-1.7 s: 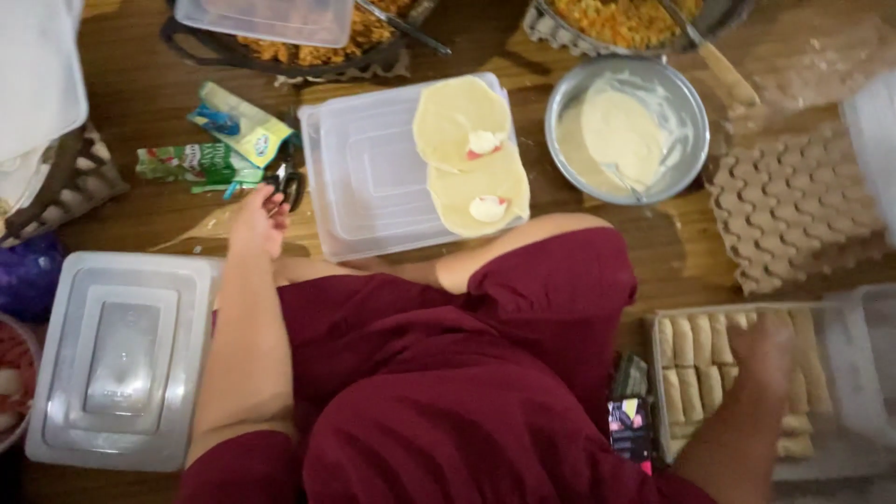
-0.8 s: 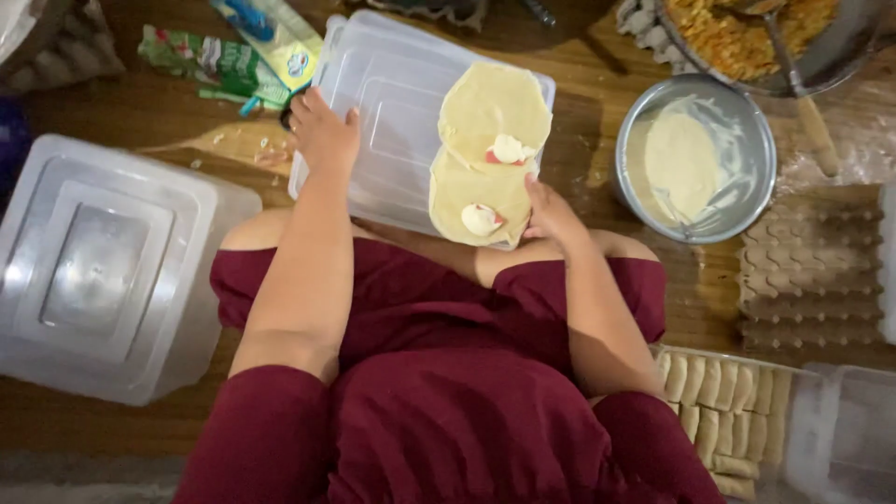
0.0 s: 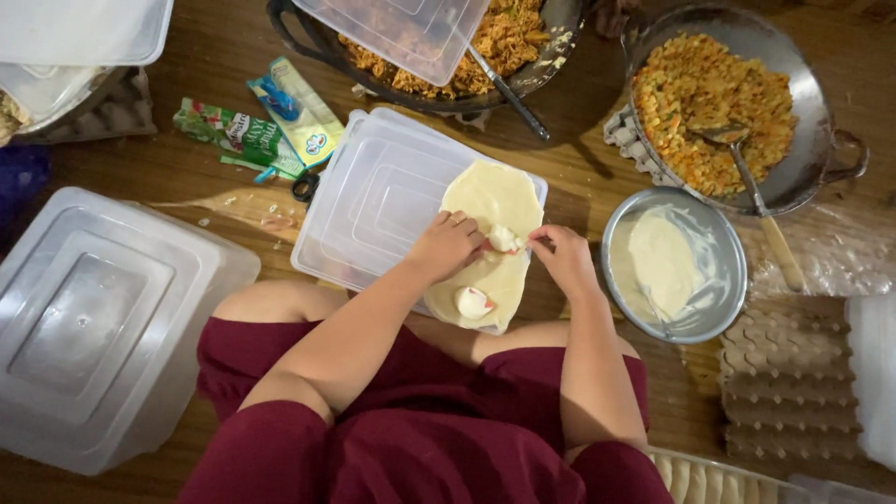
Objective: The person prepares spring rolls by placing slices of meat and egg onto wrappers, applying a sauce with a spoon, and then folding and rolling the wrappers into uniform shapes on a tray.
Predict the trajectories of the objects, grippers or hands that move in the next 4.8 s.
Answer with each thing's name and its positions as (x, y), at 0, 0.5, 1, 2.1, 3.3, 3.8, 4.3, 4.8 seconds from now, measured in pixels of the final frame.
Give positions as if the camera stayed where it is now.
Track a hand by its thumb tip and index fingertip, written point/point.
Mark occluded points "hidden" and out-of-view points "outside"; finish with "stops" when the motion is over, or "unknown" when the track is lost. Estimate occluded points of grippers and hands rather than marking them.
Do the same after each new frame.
filled spring roll wrapper: (493, 210) (494, 205) (493, 205) (487, 197) (497, 197) stops
left hand: (482, 253)/(477, 243) (479, 232)/(483, 229) (486, 235)/(481, 228) (448, 230)/(446, 223) (486, 237)/(490, 214) (511, 237)/(512, 203) (513, 241)/(512, 213) (507, 250)/(506, 215)
right hand: (528, 246)/(530, 239) (517, 254)/(529, 249) (522, 241)/(527, 244) (506, 224)/(496, 204) (506, 217)/(504, 210) (523, 192)/(531, 190) (522, 188)/(515, 177) (509, 156)/(491, 144)

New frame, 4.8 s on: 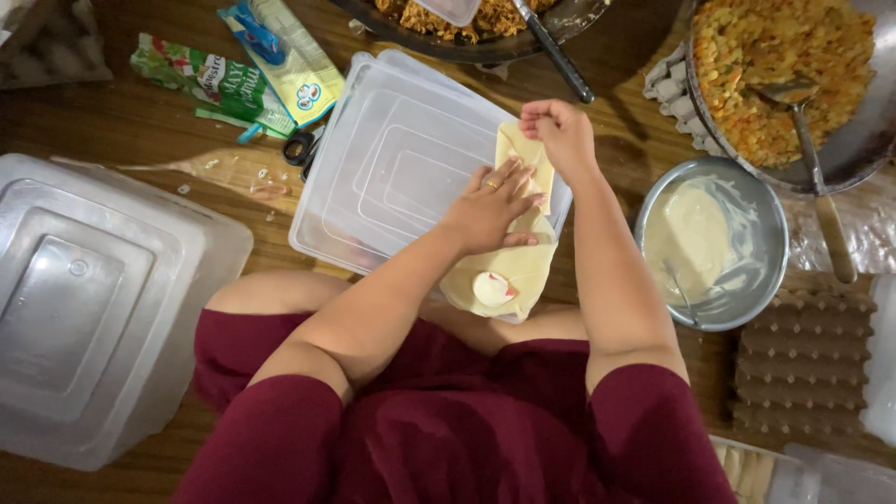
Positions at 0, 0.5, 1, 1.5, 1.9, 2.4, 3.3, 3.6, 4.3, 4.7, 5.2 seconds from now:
filled spring roll wrapper: (525, 162) (521, 162) (530, 166) (536, 159) (536, 154) (540, 170) (533, 174) (535, 186) (557, 169) (593, 237) (596, 348)
left hand: (539, 243)/(537, 198) (535, 242)/(536, 198) (521, 214)/(521, 195) (524, 176)/(515, 157) (514, 179)/(510, 169) (523, 188)/(524, 176) (509, 188)/(516, 172) (510, 195)/(508, 179) (542, 190)/(557, 144) (590, 232)/(609, 213) (534, 284)/(639, 329)
right hand: (546, 127)/(525, 110) (545, 118)/(526, 106) (530, 213)/(535, 189) (550, 183)/(557, 172) (551, 184)/(552, 166) (559, 194)/(557, 177) (546, 196)/(543, 172) (551, 210)/(546, 185) (562, 185)/(571, 154) (627, 307)/(659, 210) (573, 466)/(656, 355)

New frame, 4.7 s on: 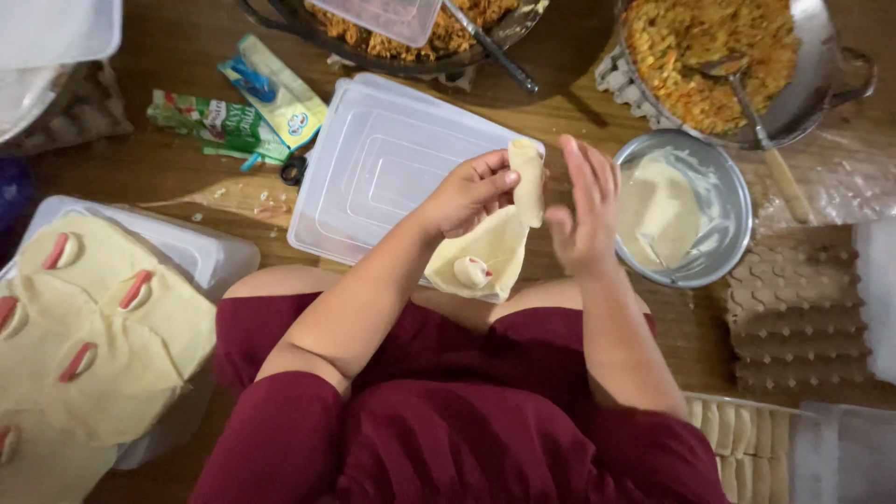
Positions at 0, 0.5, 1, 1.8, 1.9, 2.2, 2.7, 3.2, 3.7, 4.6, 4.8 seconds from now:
filled spring roll wrapper: (528, 182) (526, 254) (538, 285) (782, 463) (762, 477) (736, 473) (732, 470) hidden hidden hidden hidden
filled spring roll wrapper: (477, 258) (477, 258) (477, 258) (477, 258) (477, 258) (477, 258) (477, 258) (474, 236) (471, 229) stops
left hand: (523, 177)/(539, 161) (466, 205)/(556, 232) (545, 242)/(573, 252) (432, 229)/(451, 234) (422, 224)/(434, 224) (414, 219)/(413, 211) (406, 216)/(408, 210) (439, 296)/(440, 273) (445, 256)/(438, 254) (419, 258)/(419, 255) (426, 255)/(434, 251)
right hand: (551, 223)/(566, 143) (517, 347)/(558, 235) (541, 324)/(550, 282) (764, 461)/(770, 462) (749, 476)/(764, 479) (727, 471)/(737, 481) (731, 475)/(723, 482) (581, 296)/(585, 287) (500, 272)/(505, 272) (453, 270)/(447, 260) (488, 264)/(472, 242)

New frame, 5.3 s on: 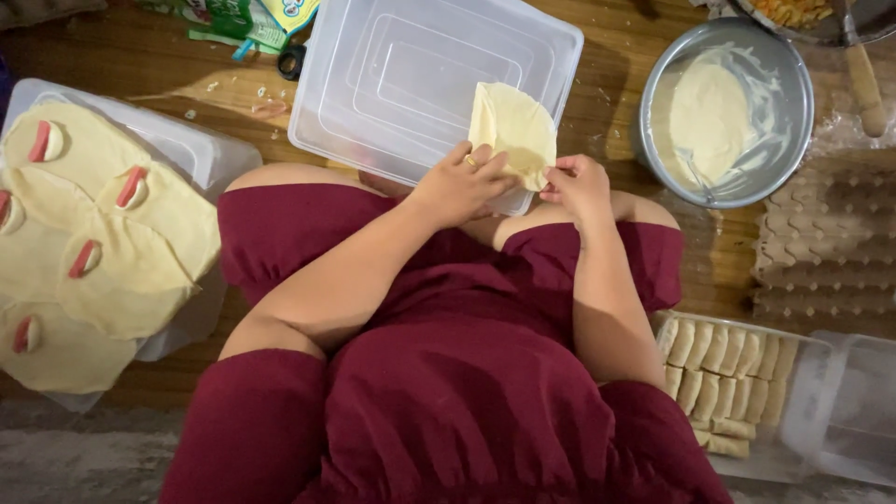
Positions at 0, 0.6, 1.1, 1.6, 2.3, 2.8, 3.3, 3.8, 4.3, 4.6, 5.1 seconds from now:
filled spring roll wrapper: (512, 136) (504, 127) (503, 132) (497, 129) (503, 133) (502, 125) (505, 118) (513, 105) (514, 101) (515, 90) (523, 88)
left hand: (492, 213)/(515, 180) (477, 171)/(484, 154) (484, 177)/(484, 163) (497, 202)/(508, 162) (483, 178)/(482, 159) (485, 163)/(481, 145) (488, 142)/(479, 131) (499, 105)/(497, 101) (493, 106)/(492, 88) (496, 78)/(490, 68) (526, 96)/(533, 65)
right hand: (546, 171)/(554, 166) (502, 164)/(505, 149) (498, 184)/(501, 156) (512, 129)/(513, 127) (497, 189)/(502, 161) (508, 170)/(509, 149) (517, 150)/(517, 132) (521, 125)/(516, 103) (532, 119)/(533, 90) (543, 99)/(536, 83) (543, 58)/(542, 37)

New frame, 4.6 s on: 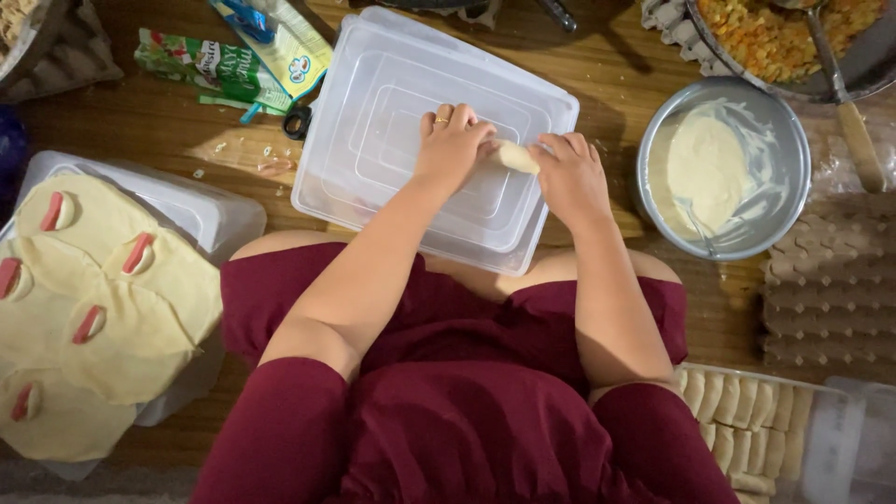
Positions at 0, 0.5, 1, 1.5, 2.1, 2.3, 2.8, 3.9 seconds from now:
filled spring roll wrapper: (512, 155) (518, 163) (501, 152) (551, 165) (858, 466) (781, 483) (761, 457) hidden
clear plastic lid: (434, 144) (434, 144) (434, 144) (434, 144) (412, 130) (392, 138) (444, 135) (483, 175)
left hand: (493, 147)/(487, 138) (522, 176)/(528, 146) (485, 116)/(520, 127) (479, 144)/(532, 144) (288, 156)/(294, 156) (304, 147)/(295, 158) (390, 138)/(374, 149) (320, 154)/(340, 174)
right hand: (540, 168)/(533, 153) (538, 145)/(536, 124) (486, 215)/(504, 127) (563, 189)/(566, 141) (834, 460)/(854, 454) (771, 491)/(789, 492) (754, 465)/(767, 459) (596, 231)/(594, 217)

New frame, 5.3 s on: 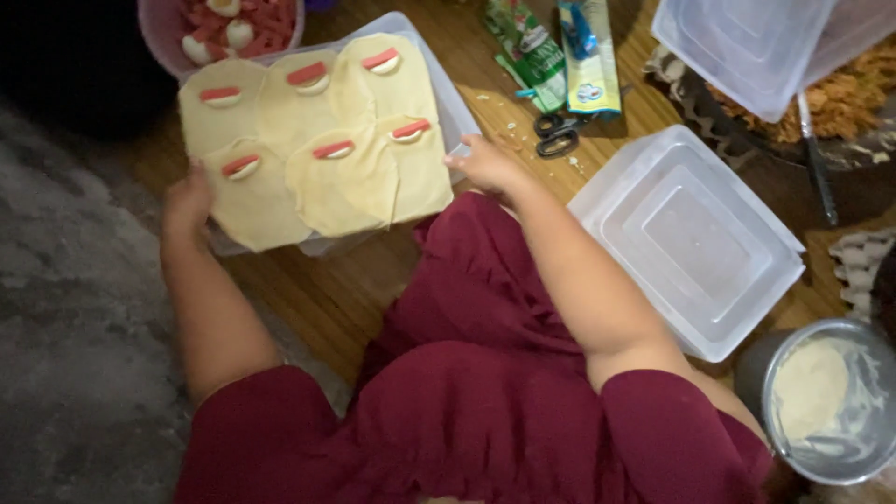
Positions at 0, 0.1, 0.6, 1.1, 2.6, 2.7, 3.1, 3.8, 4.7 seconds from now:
plastic lid tray with six topped wrappers: (315, 140) (311, 140) (365, 87) (605, 113) (716, 267) (720, 268) (717, 279) (703, 237) (764, 214)
pink sausage slice: hidden hidden hidden hidden hidden hidden hidden (641, 24) (631, 55)
left hand: (193, 158)/(208, 189) (197, 158)/(212, 170) (201, 105)/(246, 119) (472, 137)/(478, 136) (652, 200)/(644, 198) (642, 208)/(637, 201) (630, 265)/(626, 248) (620, 87)/(615, 89) (609, 54)/(616, 55)
right hand: (445, 159)/(464, 138) (437, 162)/(454, 144) (587, 116)/(560, 104) (776, 217)/(713, 176) (631, 364)/(633, 345) (667, 358)/(670, 356) (738, 377)/(747, 363) (818, 285)/(792, 288) (826, 273)/(833, 265)

